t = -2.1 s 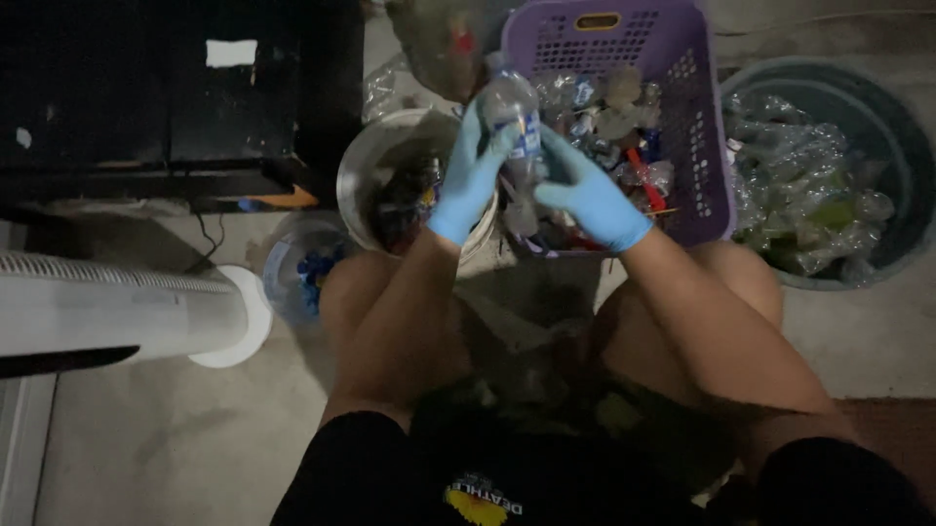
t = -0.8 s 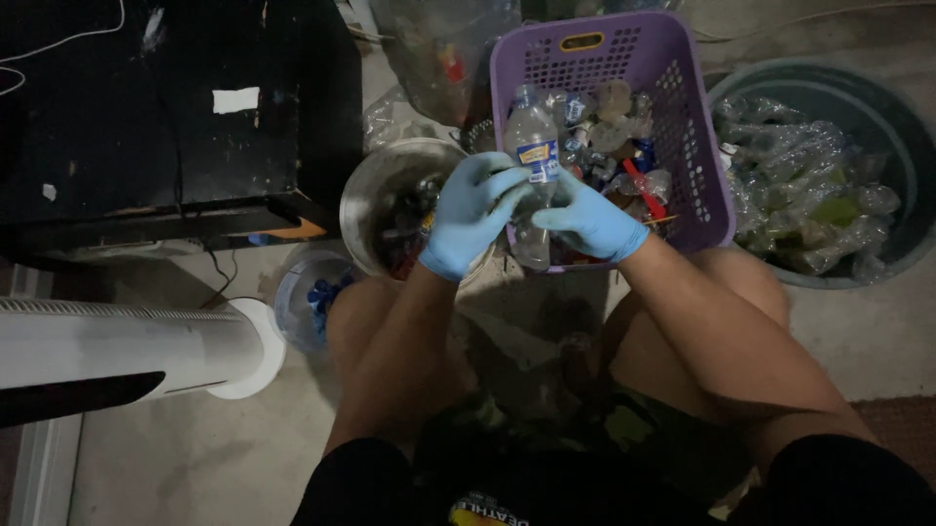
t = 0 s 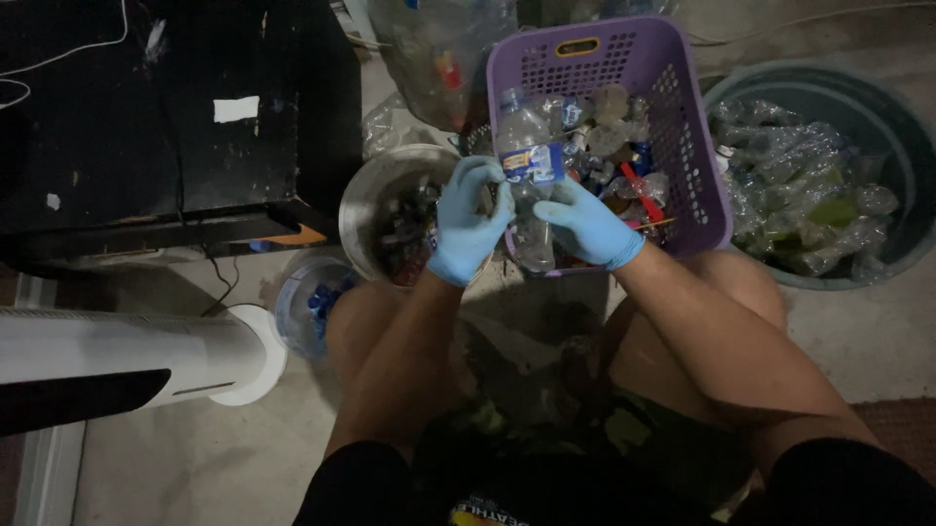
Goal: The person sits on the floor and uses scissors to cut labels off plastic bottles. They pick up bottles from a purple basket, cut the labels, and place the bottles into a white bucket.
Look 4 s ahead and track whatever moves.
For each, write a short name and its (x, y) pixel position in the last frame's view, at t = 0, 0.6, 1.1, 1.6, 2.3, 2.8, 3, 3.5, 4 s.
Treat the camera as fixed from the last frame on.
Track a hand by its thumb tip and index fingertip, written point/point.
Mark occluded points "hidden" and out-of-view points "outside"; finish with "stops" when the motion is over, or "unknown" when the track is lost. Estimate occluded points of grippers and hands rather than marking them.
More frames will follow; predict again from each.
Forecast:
clear plastic bottle: (526, 178) (530, 173) (531, 183) (547, 196) (556, 137) (471, 169) (458, 215) (526, 205) (536, 191)
blue and yellow bottle label: (531, 164) (488, 172) hidden hidden hidden hidden hidden hidden hidden
small dark cutting tool: hidden (505, 217) (496, 191) (488, 192) hidden hidden hidden hidden hidden
left hand: (503, 182)/(501, 179) (481, 172)/(486, 160) (506, 184)/(493, 152) (508, 178)/(508, 182) (431, 188)/(422, 184) (454, 168)/(433, 161) (478, 155)/(459, 144) (555, 165)/(536, 138) (540, 150)/(521, 154)
right hand: (517, 210)/(518, 165) (541, 203)/(534, 153) (530, 199)/(521, 147) (574, 163)/(541, 182) (564, 136)/(548, 131) (502, 161)/(470, 182) (480, 195)/(494, 225) (525, 228)/(518, 241) (517, 206)/(535, 212)

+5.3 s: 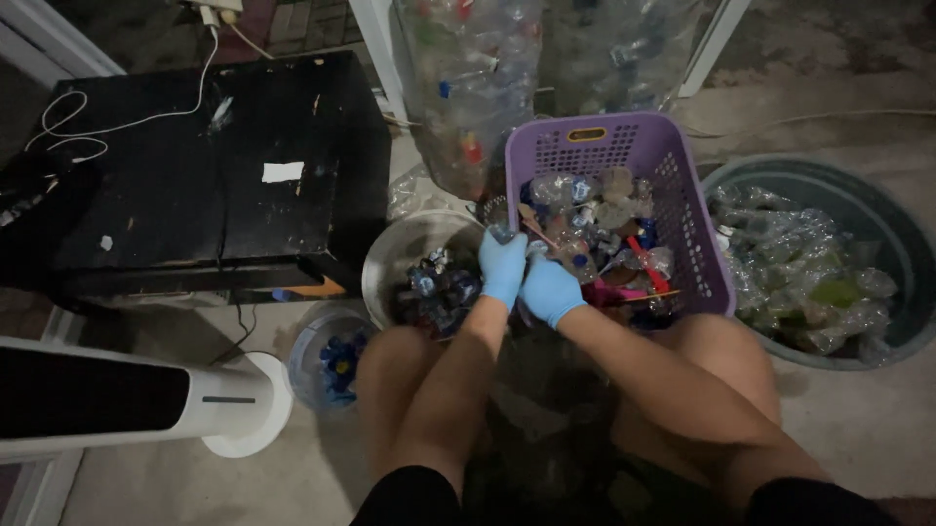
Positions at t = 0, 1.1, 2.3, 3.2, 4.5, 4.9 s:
clear plastic bottle: (519, 248) (516, 261) (822, 231) (831, 238) hidden hidden
clear bottle with Aqua label: (563, 191) (563, 191) (563, 191) (563, 191) (550, 177) (545, 171)
left hand: (524, 235)/(516, 232) (513, 238)/(510, 232) (500, 282)/(498, 265) (508, 268)/(498, 256) (499, 255)/(490, 243) (498, 265)/(484, 247)
right hand: (526, 276)/(532, 270) (519, 281)/(524, 281) (802, 240)/(814, 252) (818, 240)/(851, 235) (526, 208)/(535, 194) (548, 169)/(547, 180)

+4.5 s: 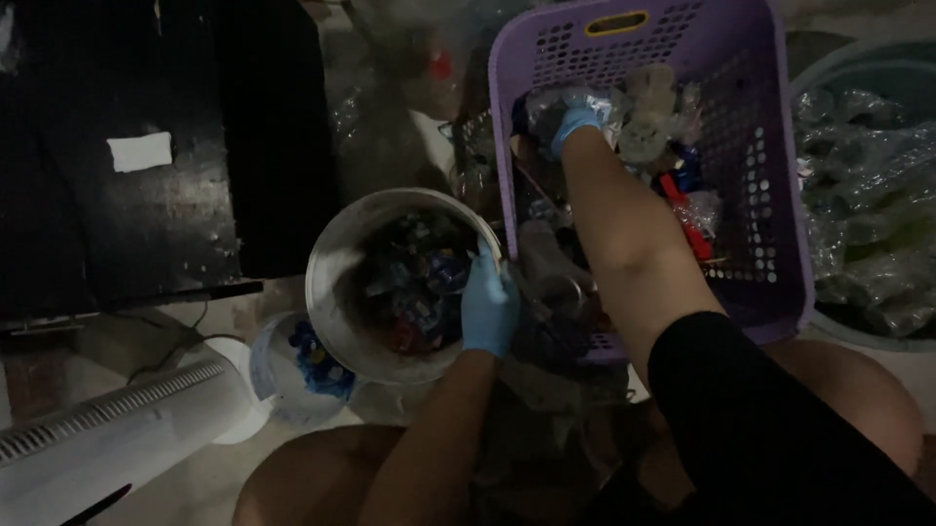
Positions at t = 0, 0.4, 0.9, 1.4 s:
clear bottle with Aqua label: (570, 108) (566, 114) (600, 228) (527, 311)
small dark cutting tool: (493, 263) (499, 266) (481, 242) hidden
left hand: (505, 262)/(492, 244) (504, 265)/(484, 240) (502, 231)/(485, 216) (490, 242)/(491, 218)
right hand: (536, 150)/(548, 127) (572, 109)/(567, 118) (605, 272)/(640, 217) (566, 385)/(556, 321)

